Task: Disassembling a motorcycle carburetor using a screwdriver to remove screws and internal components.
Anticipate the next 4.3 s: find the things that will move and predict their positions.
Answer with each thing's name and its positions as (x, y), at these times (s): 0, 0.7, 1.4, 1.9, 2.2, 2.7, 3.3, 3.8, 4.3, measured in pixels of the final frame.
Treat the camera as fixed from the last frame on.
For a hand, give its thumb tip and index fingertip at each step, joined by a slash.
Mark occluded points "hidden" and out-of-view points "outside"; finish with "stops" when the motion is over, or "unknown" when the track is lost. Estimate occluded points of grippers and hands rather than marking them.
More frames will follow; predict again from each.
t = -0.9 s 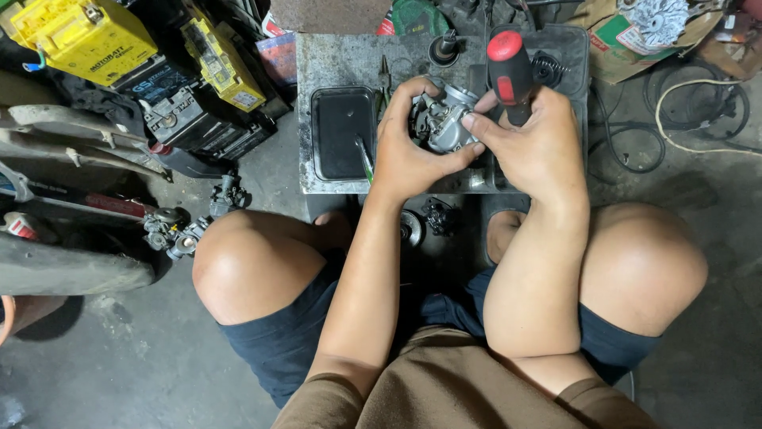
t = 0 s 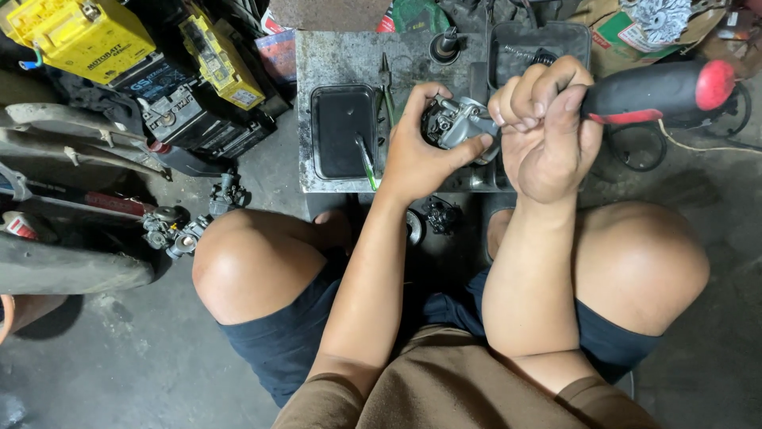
silver metal carburetor: (460, 124) (455, 124) (445, 120) (445, 120) (447, 120) (445, 117) (443, 118) (446, 120) (457, 125)
red and black screwdriver: (619, 100) (578, 87) (526, 72) (526, 82) (528, 77) (521, 92) (489, 99) (485, 97) (513, 92)
left hand: (482, 139)/(449, 104) (482, 139)/(448, 103) (465, 123)/(434, 99) (463, 122)/(431, 100) (468, 121)/(434, 103) (461, 116)/(427, 101) (465, 117)/(429, 103) (467, 119)/(434, 104) (471, 124)/(440, 108)
right hand: (575, 92)/(539, 113) (567, 121)/(531, 90) (502, 91)/(508, 47) (473, 89)/(536, 61) (479, 80)/(623, 38) (527, 110)/(601, 64) (501, 125)/(513, 73) (510, 122)/(526, 85) (540, 118)/(554, 59)

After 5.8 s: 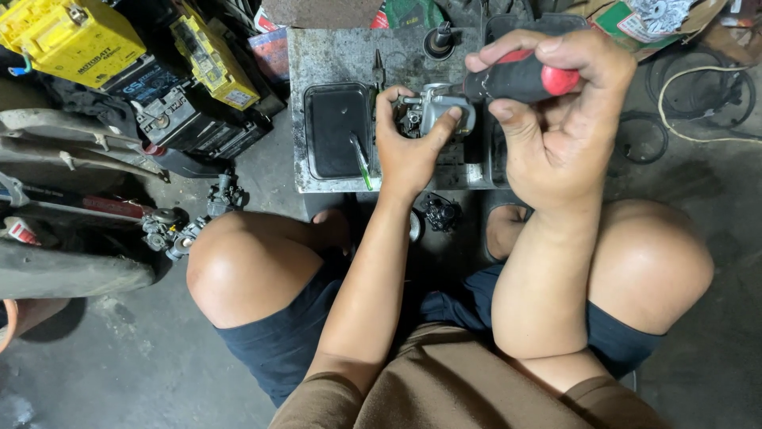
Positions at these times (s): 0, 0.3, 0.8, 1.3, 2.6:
red and black screwdriver: (500, 82) (505, 72) (505, 70) (504, 66) (621, 76)
left hand: (451, 111)/(414, 101) (451, 110)/(413, 102) (451, 111)/(411, 102) (448, 107)/(408, 98) (434, 105)/(405, 91)
right hand: (499, 102)/(550, 58) (497, 91)/(556, 35) (501, 90)/(565, 33) (498, 76)/(564, 27) (568, 77)/(563, 66)

